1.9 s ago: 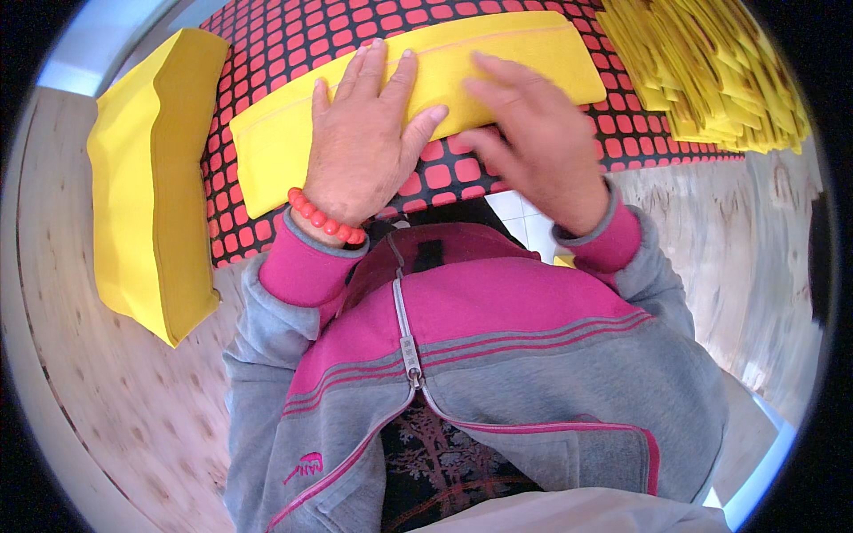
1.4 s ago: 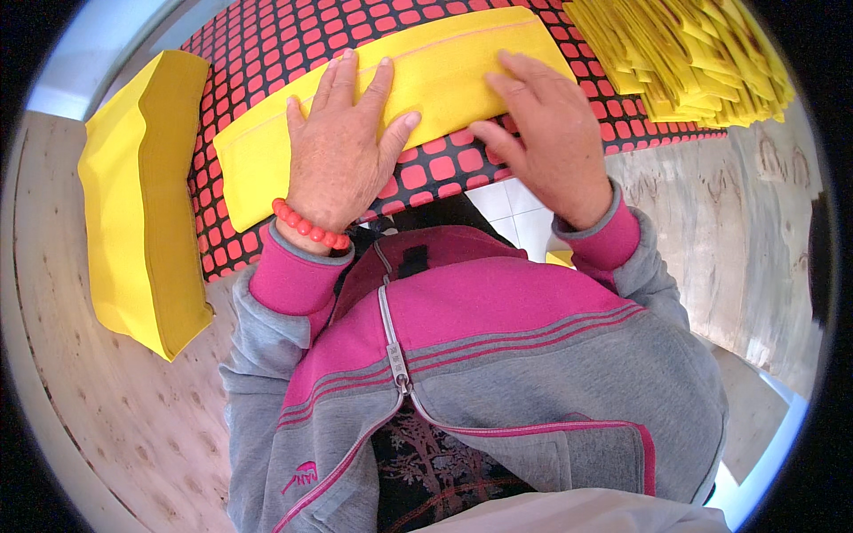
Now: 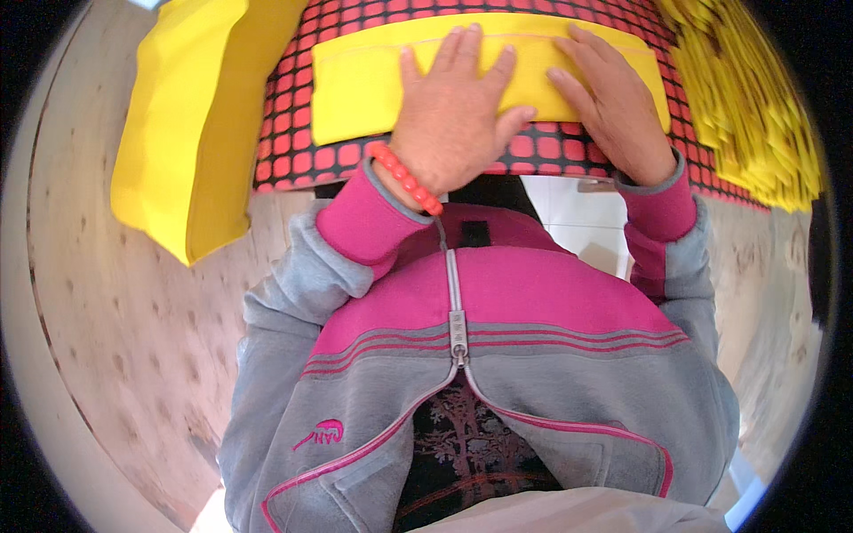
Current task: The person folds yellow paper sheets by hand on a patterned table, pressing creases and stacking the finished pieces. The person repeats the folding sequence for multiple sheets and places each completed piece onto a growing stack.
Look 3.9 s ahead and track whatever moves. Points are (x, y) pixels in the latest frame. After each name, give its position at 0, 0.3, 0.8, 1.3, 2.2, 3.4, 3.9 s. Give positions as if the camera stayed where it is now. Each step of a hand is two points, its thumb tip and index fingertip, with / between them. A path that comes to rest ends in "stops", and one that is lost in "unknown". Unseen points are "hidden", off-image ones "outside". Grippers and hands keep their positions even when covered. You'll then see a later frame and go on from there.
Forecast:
folded yellow paper with pink stripe: (490, 72) (484, 73) (490, 74) (505, 72) (502, 69) (487, 72) (495, 100)
left hand: (524, 109)/(507, 49) (443, 145)/(423, 118) (452, 112)/(440, 81) (497, 87)/(490, 39) (491, 95)/(468, 31) (397, 86)/(352, 36) (500, 213)/(523, 220)
right hand: (553, 75)/(561, 44) (554, 85)/(570, 44) (547, 95)/(567, 41) (605, 153)/(634, 116) (494, 50)/(496, 25) (617, 53)/(610, 20) (638, 108)/(645, 91)

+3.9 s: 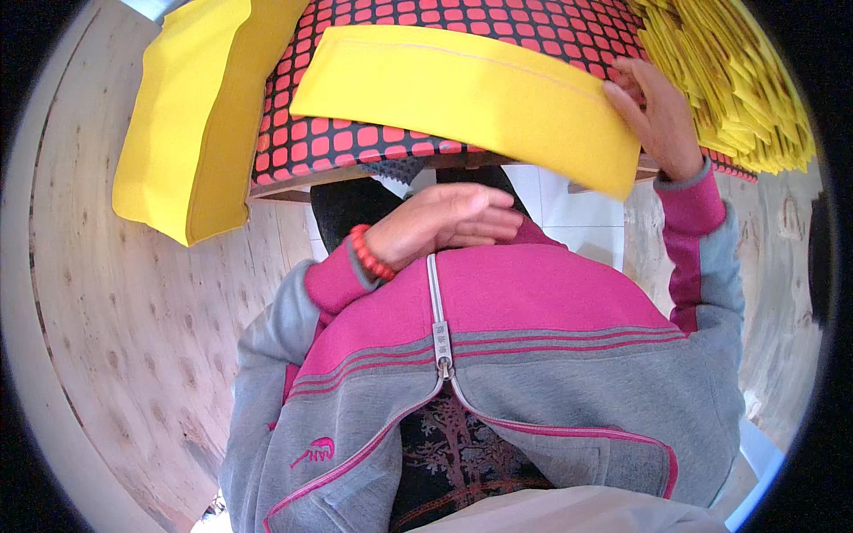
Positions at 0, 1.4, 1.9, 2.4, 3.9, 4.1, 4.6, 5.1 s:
folded yellow paper with pink stripe: (477, 93) (448, 9) (456, 4) (441, 35) (442, 48) (443, 52) (439, 58) (437, 73)
left hand: (486, 187)/(511, 201) outside (420, 8)/outside (417, 65)/(425, 64) (470, 139)/(438, 66) (471, 142)/(438, 66) (409, 83)/(411, 43) (445, 76)/(446, 27)

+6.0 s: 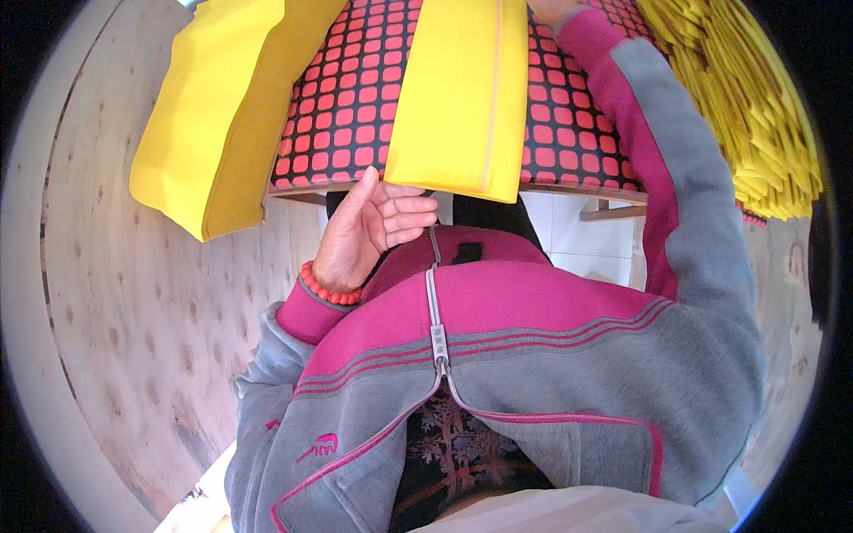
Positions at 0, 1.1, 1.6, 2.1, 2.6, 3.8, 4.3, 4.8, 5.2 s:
folded yellow paper with pink stripe: (461, 73) (511, 78) (551, 93) (597, 128) (652, 211) hidden (768, 78) hidden hidden
left hand: (359, 169)/(416, 192) (492, 195)/(515, 234) (510, 214)/(519, 249) (543, 187)/(570, 206) (511, 125)/(552, 138) unknown
right hand: outside (509, 193)/(496, 181) (596, 193)/(585, 176) (666, 250)/(658, 230) (718, 310)/(719, 285) unknown

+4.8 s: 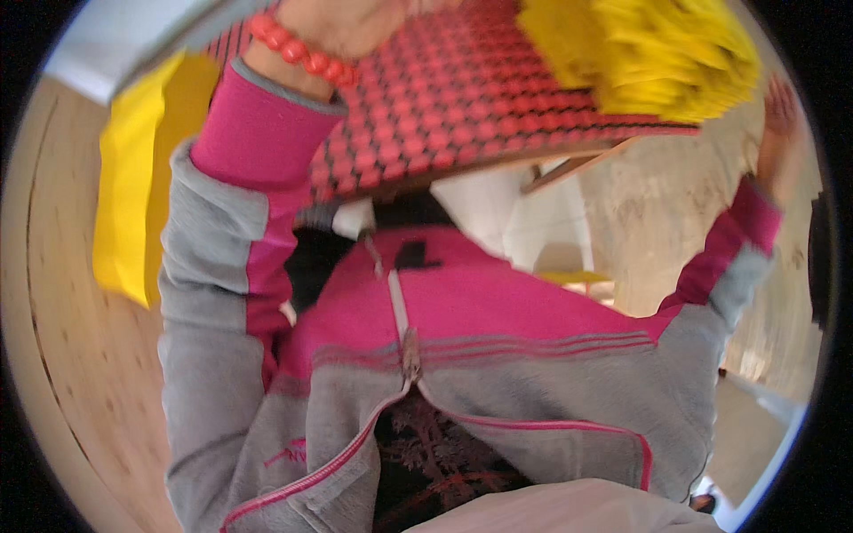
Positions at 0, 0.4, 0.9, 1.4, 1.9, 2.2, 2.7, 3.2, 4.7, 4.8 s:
bunch of thin unfolded yellow paper sheets: (129, 184) (129, 184) (129, 184) (129, 184) (129, 184) (153, 182) (153, 188) stops
left hand: outside (203, 204)/(237, 198) (231, 313)/(245, 308) (195, 318)/(202, 311) (123, 313)/(122, 299) (124, 282)/(130, 264) (129, 274)/(133, 259) (132, 286)/(135, 267) (148, 276)/(141, 282) (149, 277)/(142, 280)

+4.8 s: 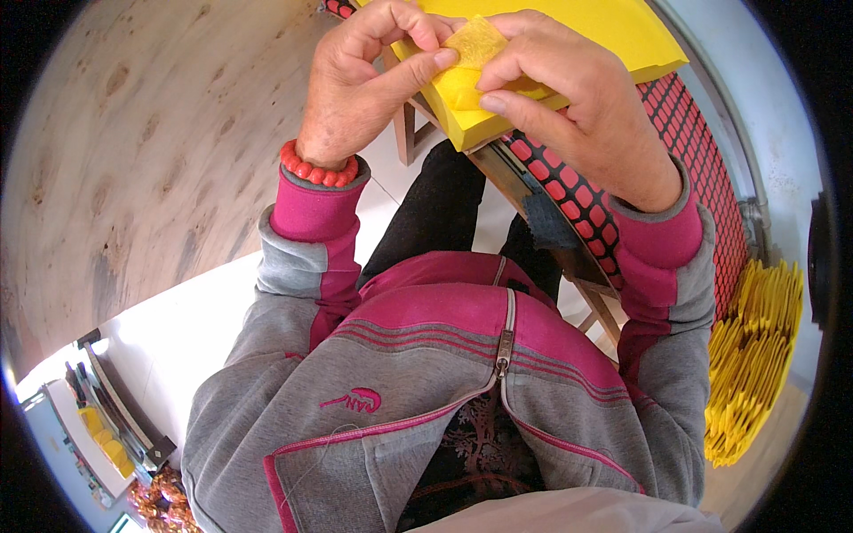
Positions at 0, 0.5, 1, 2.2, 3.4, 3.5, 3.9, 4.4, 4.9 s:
bunch of thin unfolded yellow paper sheets: (526, 20) (524, 22) (523, 18) (507, 43) (529, 9) (529, 10) (533, 26) (527, 18) (528, 20)
left hand: (428, 57)/(420, 47) (435, 84)/(446, 66) (444, 77)/(446, 56) (411, 38)/(436, 36) (440, 48)/(466, 49) (438, 48)/(467, 48) (443, 50)/(475, 51) (429, 34)/(466, 37) (425, 70)/(452, 51)
right hand: (492, 106)/(498, 87) (493, 90)/(508, 76) (502, 58)/(513, 49) (541, 247)/(548, 233) (549, 226)/(555, 221) (546, 226)/(555, 220) (533, 284)/(541, 271) (509, 104)/(499, 81) (499, 96)/(508, 77)

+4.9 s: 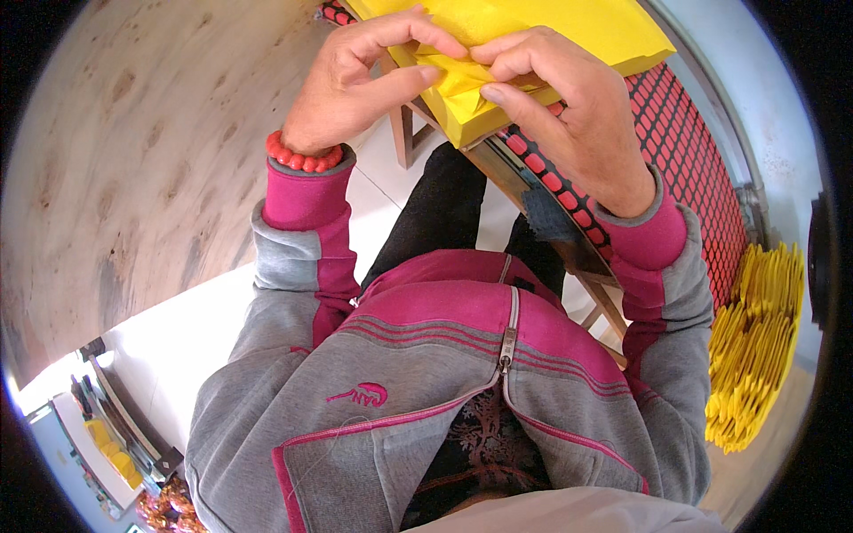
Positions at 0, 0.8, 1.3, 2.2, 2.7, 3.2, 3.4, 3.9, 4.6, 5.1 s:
left hand: (421, 72)/(445, 52) (409, 41)/(415, 26) (438, 70)/(443, 53) (431, 54)/(431, 44) (436, 66)/(434, 52) (425, 69)/(432, 63) (435, 69)/(438, 59) (424, 59)/(430, 50) (428, 56)/(422, 40) (418, 79)/(438, 63)
right hand: (492, 92)/(499, 74) (493, 89)/(505, 75) (497, 86)/(518, 61) (496, 90)/(505, 77) (497, 87)/(510, 66) (491, 94)/(503, 74) stops

